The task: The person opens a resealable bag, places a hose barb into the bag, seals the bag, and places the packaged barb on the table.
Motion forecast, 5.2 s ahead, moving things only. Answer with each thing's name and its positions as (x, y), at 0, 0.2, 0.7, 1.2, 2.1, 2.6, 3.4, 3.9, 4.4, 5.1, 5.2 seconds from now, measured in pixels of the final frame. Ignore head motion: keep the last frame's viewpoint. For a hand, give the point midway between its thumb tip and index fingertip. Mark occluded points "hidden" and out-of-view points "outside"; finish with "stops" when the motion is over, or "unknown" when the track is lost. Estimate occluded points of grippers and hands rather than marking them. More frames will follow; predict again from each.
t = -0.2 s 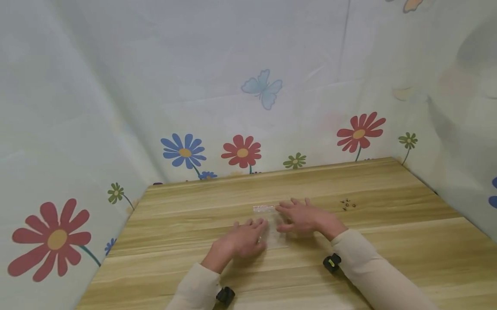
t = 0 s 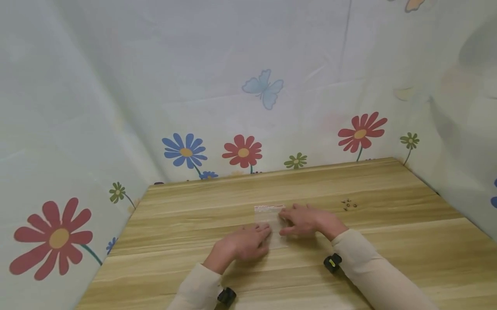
clear resealable plastic bag: (273, 224) (273, 225) (273, 227) (268, 226) (274, 226) (275, 227) (275, 227) (277, 227) (279, 226) (283, 225) (283, 225)
left hand: (265, 235) (265, 235) (262, 234) (273, 247) (263, 235) (258, 235) (254, 229) (256, 225) (259, 217) (265, 222) (265, 223)
right hand: (273, 222) (275, 222) (279, 227) (272, 221) (284, 235) (288, 242) (293, 242) (292, 241) (292, 216) (289, 215) (288, 216)

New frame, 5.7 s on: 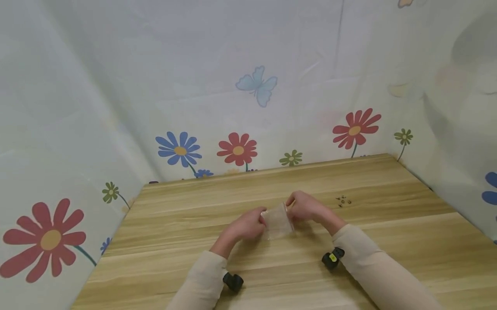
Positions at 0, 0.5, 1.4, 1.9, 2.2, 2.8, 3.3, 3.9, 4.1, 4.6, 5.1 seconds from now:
clear resealable plastic bag: (277, 220) (272, 220) (270, 223) (270, 225) (271, 224) (272, 224) (270, 223) (267, 227) (269, 227) (269, 224) (269, 222)
left hand: (260, 216) (260, 214) (268, 215) (266, 216) (267, 216) (267, 217) (264, 215) (260, 212) (264, 208) (269, 211) (268, 212)
right hand: (284, 211) (273, 207) (268, 208) (267, 211) (268, 214) (270, 215) (275, 211) (271, 209) (270, 209) (267, 208) (271, 212)

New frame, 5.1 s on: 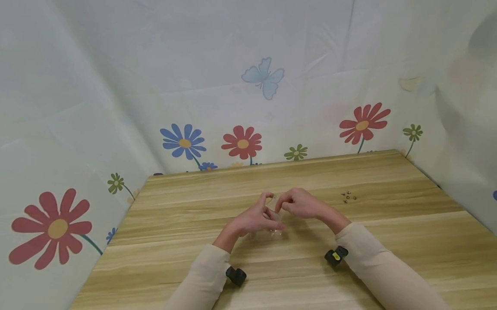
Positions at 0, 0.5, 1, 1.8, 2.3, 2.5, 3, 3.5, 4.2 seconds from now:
right hand: (275, 207) (276, 215) (274, 216) (275, 218) (275, 217) (280, 211) (322, 189) (336, 196) (333, 195)

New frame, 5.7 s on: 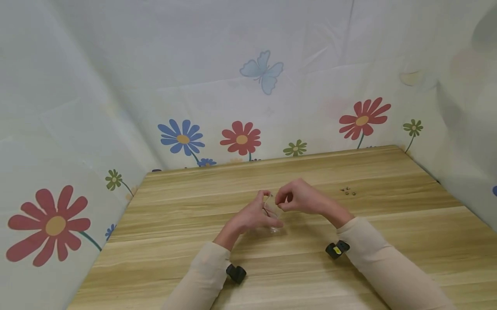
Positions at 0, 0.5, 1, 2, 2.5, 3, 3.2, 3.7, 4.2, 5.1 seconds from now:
small metal hose barb: (347, 188) (347, 188) (347, 188) hidden hidden hidden hidden (345, 183) (327, 180) (294, 189)
right hand: (274, 204) (272, 206) (276, 201) (326, 179) (338, 184) (340, 189) (340, 189) (337, 186) (320, 180) (288, 190)

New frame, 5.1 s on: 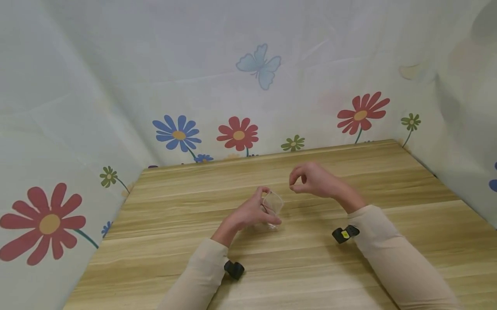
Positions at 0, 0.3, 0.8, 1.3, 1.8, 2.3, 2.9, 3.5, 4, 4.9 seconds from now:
small metal hose barb: (291, 187) (283, 194) (279, 204) (277, 207) hidden hidden hidden hidden hidden hidden
small metal hose barb: (352, 190) (352, 190) (352, 190) (352, 190) (352, 190) (352, 190) (352, 190) (352, 191) (351, 191) (316, 184)
right hand: (285, 187) (279, 194) (275, 204) (272, 207) (279, 199) (308, 182) (338, 184) (344, 189) (346, 190) (311, 184)

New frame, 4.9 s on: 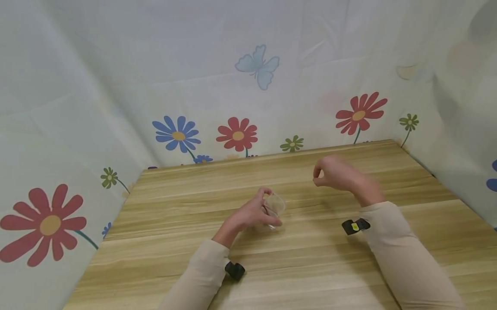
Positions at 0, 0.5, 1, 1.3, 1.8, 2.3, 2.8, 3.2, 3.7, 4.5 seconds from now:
small metal hose barb: (315, 181) (287, 190) (273, 199) (271, 199) (270, 199) hidden hidden hidden hidden hidden
right hand: (309, 181) (282, 190) (268, 198) (266, 199) (266, 198) (284, 186) (313, 176) (326, 178) (331, 182) (335, 185)

